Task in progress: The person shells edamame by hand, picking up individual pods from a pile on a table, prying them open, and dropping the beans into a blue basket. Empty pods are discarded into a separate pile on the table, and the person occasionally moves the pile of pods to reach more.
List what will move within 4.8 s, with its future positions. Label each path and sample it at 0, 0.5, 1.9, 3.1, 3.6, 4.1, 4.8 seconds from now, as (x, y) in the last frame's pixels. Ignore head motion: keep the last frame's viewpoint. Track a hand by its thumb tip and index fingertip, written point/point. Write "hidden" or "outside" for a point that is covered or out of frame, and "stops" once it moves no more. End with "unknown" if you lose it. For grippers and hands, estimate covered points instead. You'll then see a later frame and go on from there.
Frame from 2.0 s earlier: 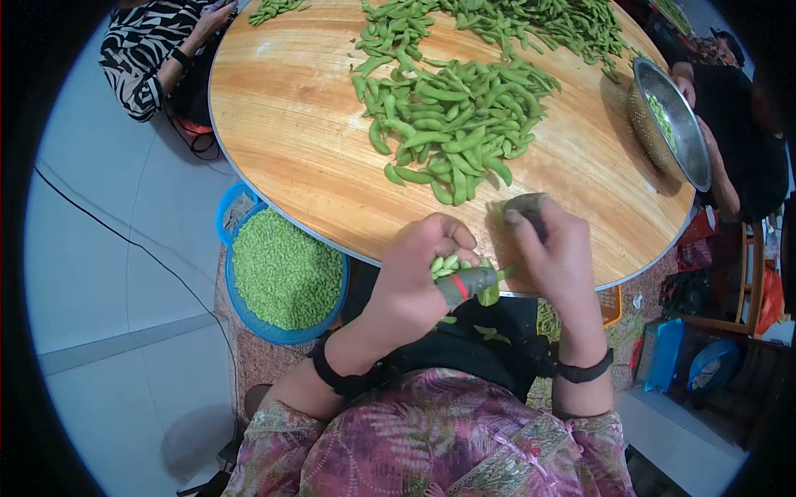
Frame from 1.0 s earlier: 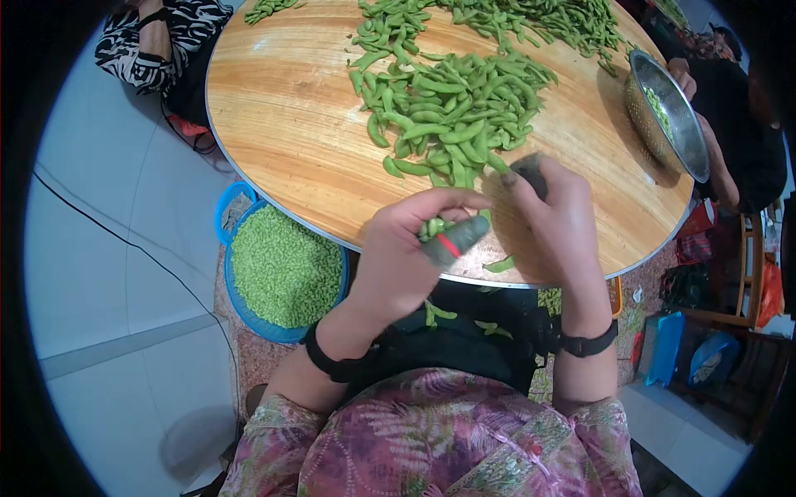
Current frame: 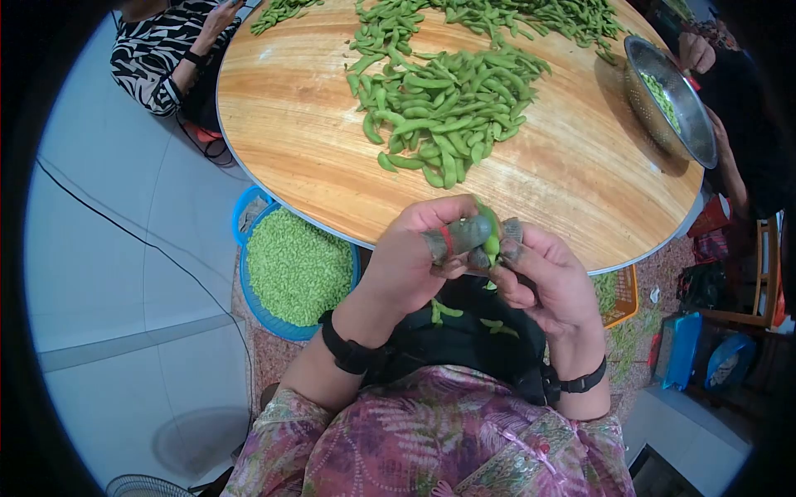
small taped shelling blade: (511, 239) (505, 228) (520, 176) (508, 221) (508, 204) (498, 214) (506, 206)
handful of shelled beans: (441, 220) (438, 237) (426, 219) (444, 217) (451, 229) (349, 200) hidden
green edamame pod: (490, 232) (471, 221) hidden hidden hidden hidden hidden
green edamame pod: hidden hidden (507, 160) (473, 208) (471, 199) (472, 267) hidden
left hand: (467, 234)/(483, 221) (471, 245)/(468, 230) (405, 153)/(467, 170) (486, 231)/(482, 205) (474, 235)/(480, 190) (382, 193)/(376, 170) (422, 256)/(440, 214)
right hand: (511, 244)/(498, 257) (500, 242)/(493, 242) (509, 176)/(511, 175) (491, 240)/(484, 242) (494, 208)/(488, 206) (479, 259)/(488, 259) (500, 221)/(491, 225)

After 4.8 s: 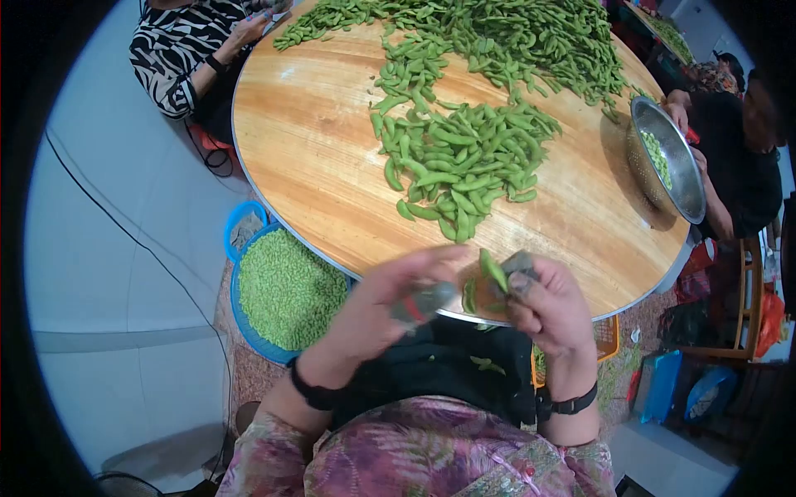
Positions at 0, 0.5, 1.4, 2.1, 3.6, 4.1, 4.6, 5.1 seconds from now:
small taped shelling blade: (517, 267) (521, 274) (531, 207) (559, 240) (550, 192) (551, 245) (527, 290) (529, 277)
handful of shelled beans: hidden hidden hidden (473, 293) hidden (474, 281) (469, 278) (476, 276)
green edamame pod: hidden hidden hidden hidden (523, 189) (524, 243) (509, 288) (505, 269)
left hand: (442, 308)/(461, 271) (494, 272)/(501, 261) (456, 275)/(474, 263) (497, 309)/(512, 285) (473, 258)/(488, 244) (508, 291)/(513, 262) (501, 282)/(500, 271) (515, 290)/(510, 275)
right hand: (512, 280)/(502, 282) (521, 279)/(506, 298) (524, 224)/(527, 205) (545, 246)/(545, 252) (539, 203)/(546, 194) (536, 255)/(536, 251) (531, 298)/(513, 309) (518, 286)/(507, 290)

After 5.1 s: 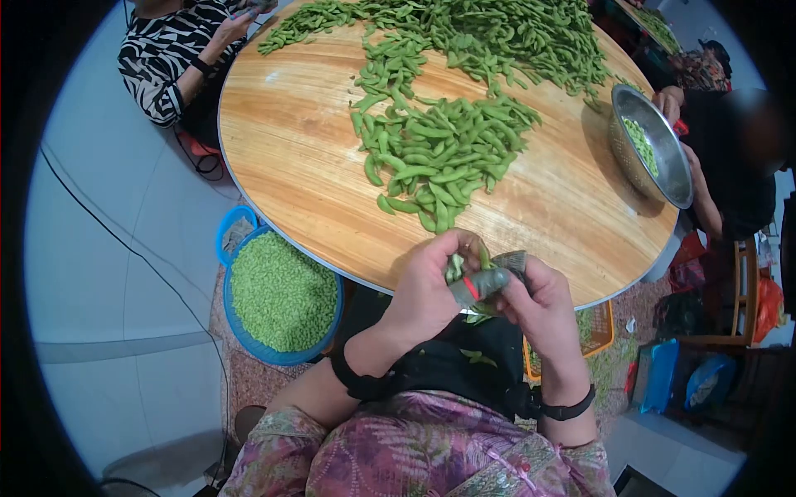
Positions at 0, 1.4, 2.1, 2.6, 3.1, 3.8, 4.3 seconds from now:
small taped shelling blade: (510, 265) (509, 270) (509, 279) (512, 262) (503, 260) (506, 242) (511, 222)
handful of shelled beans: (455, 266) hidden (457, 274) (460, 285) (458, 271) (454, 254) (441, 238)
green edamame pod: hidden (484, 249) (479, 262) (481, 286) hidden hidden hidden
left hand: (495, 278)/(489, 263) (482, 263)/(491, 251) (486, 287)/(489, 267) (486, 290)/(485, 266) (460, 293)/(474, 268) (472, 275)/(474, 254) (459, 241)/(464, 220)
right hand: (499, 275)/(488, 279) (508, 282)/(500, 298) (498, 291)/(495, 299) (496, 275)/(494, 273) (488, 265)/(493, 272) (492, 244)/(494, 247) (507, 228)/(515, 221)

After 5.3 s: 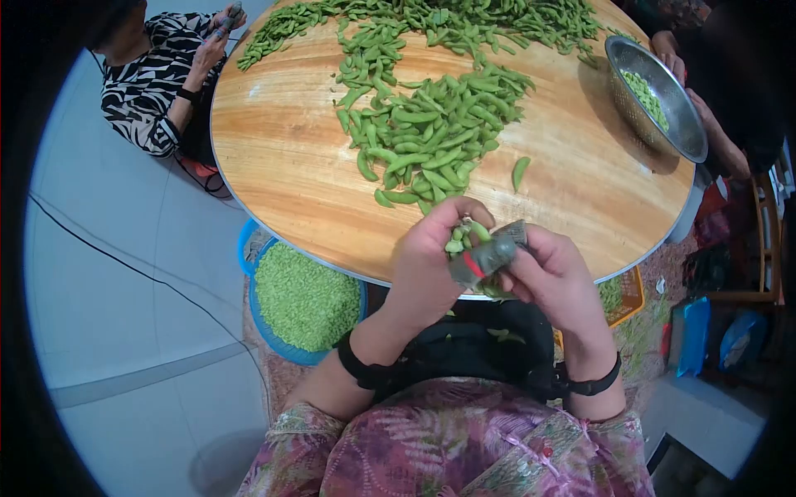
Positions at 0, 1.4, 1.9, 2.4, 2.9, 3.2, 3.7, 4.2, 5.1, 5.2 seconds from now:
small taped shelling blade: (511, 237) (505, 218) (510, 223) (497, 251) (499, 241) (478, 230) (491, 209) (496, 248) (527, 205) (518, 220)
handful of shelled beans: (458, 240) (437, 220) (435, 235) (431, 252) (447, 253) (441, 250) (433, 245) (436, 240) (444, 230) (445, 231)
green edamame pod: (479, 232) (498, 346) hidden hidden hidden hidden hidden hidden hidden hidden
green edamame pod: (520, 173) (520, 173) (491, 228) (464, 236) (474, 234) (453, 237) hidden hidden hidden hidden
green edamame pod: hidden hidden hidden hidden hidden hidden hidden (487, 198) (493, 197) (484, 221)
left hand: (496, 251)/(493, 225) (437, 240)/(450, 214) (463, 236)/(473, 210) (470, 248)/(463, 241) (482, 254)/(475, 239) (437, 249)/(447, 219) (451, 240)/(457, 218) (457, 297)/(490, 250) (468, 238)/(474, 209) (471, 234)/(479, 211)
right hand: (502, 250)/(491, 261) (504, 242)/(498, 223) (505, 233)/(499, 239) (494, 263)/(484, 281) (491, 250)/(485, 258) (477, 230)/(475, 246) (479, 217)/(486, 217) (489, 259)/(482, 256) (512, 213)/(521, 204) (505, 232)/(500, 232)

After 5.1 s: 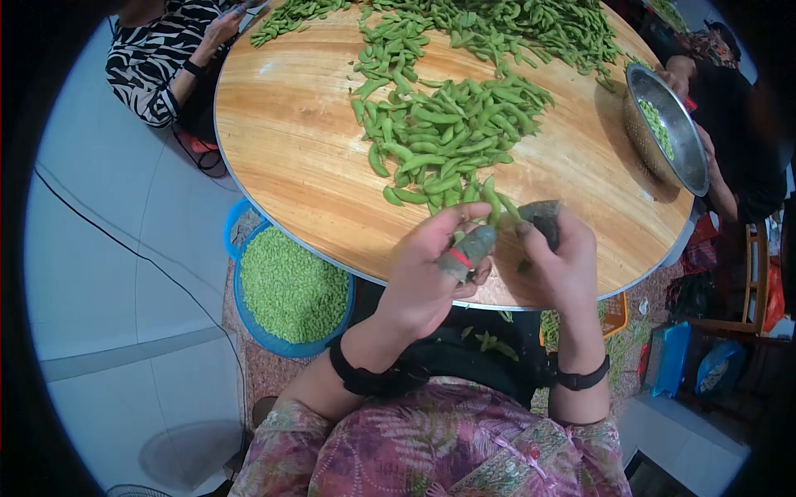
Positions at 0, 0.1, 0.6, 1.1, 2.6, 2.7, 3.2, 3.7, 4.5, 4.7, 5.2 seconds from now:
small taped shelling blade: (540, 220) (533, 234) (516, 263) (528, 254) (546, 239) (538, 247) (512, 309) (513, 223) (508, 266) (502, 267) (490, 272)
handful of shelled beans: (459, 236) (460, 238) (464, 247) (468, 255) (466, 299) (463, 304) (373, 308) hidden hidden hidden hidden
green edamame pod: (509, 209) (502, 232) (497, 259) (503, 241) (513, 273) (507, 280) (498, 378) hidden hidden hidden hidden
green edamame pod: hidden hidden hidden hidden hidden hidden hidden (486, 213) (477, 241) (471, 245) (463, 241)
left hand: (483, 247)/(491, 219) (487, 243)/(495, 222) (492, 261)/(493, 248) (501, 270)/(492, 240) (496, 270)/(506, 258) (490, 271)/(502, 259) (397, 321)/(400, 313) (297, 282)/(298, 268) (477, 258)/(486, 242) (473, 261)/(482, 248) (465, 260)/(465, 252)
right hand: (524, 226)/(533, 219) (520, 245)/(513, 245) (517, 270)/(500, 279) (522, 266)/(511, 266) (536, 243)/(530, 246) (525, 250)/(523, 253) (511, 344)/(508, 335) (499, 231)/(519, 236) (519, 272)/(495, 281) (502, 273)/(488, 295) (497, 277)/(479, 291)

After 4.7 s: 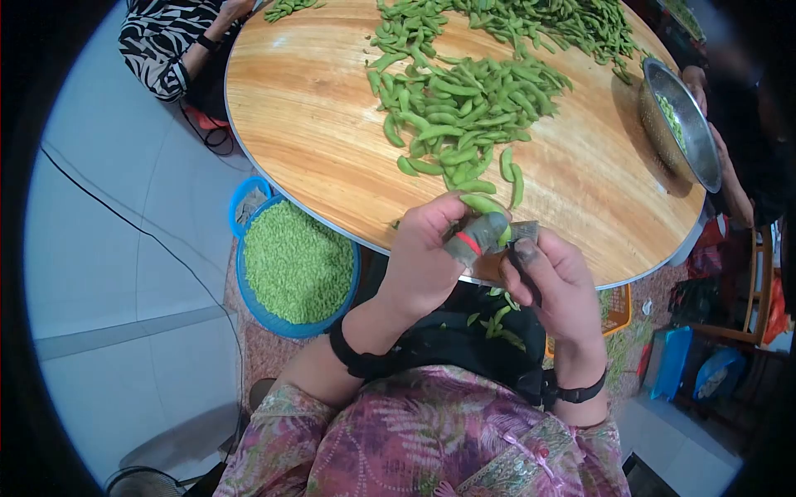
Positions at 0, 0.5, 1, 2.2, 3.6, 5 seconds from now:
small taped shelling blade: (522, 236) (511, 239) (533, 232) (551, 225) (528, 203) (527, 240)
green edamame pod: (491, 211) (484, 206) (495, 209) (517, 219) (493, 274) hidden
green edamame pod: (516, 185) (516, 185) (516, 185) (516, 185) (517, 179) (511, 230)
left hand: (494, 227)/(503, 215) (486, 225)/(485, 219) (518, 245)/(510, 220) (505, 227)/(517, 198) (467, 248)/(487, 212) (492, 208)/(506, 203)
right hand: (523, 242)/(507, 265) (518, 245)/(499, 258) (518, 244)/(512, 237) (528, 230)/(532, 225) (514, 209)/(521, 201) (532, 238)/(514, 243)

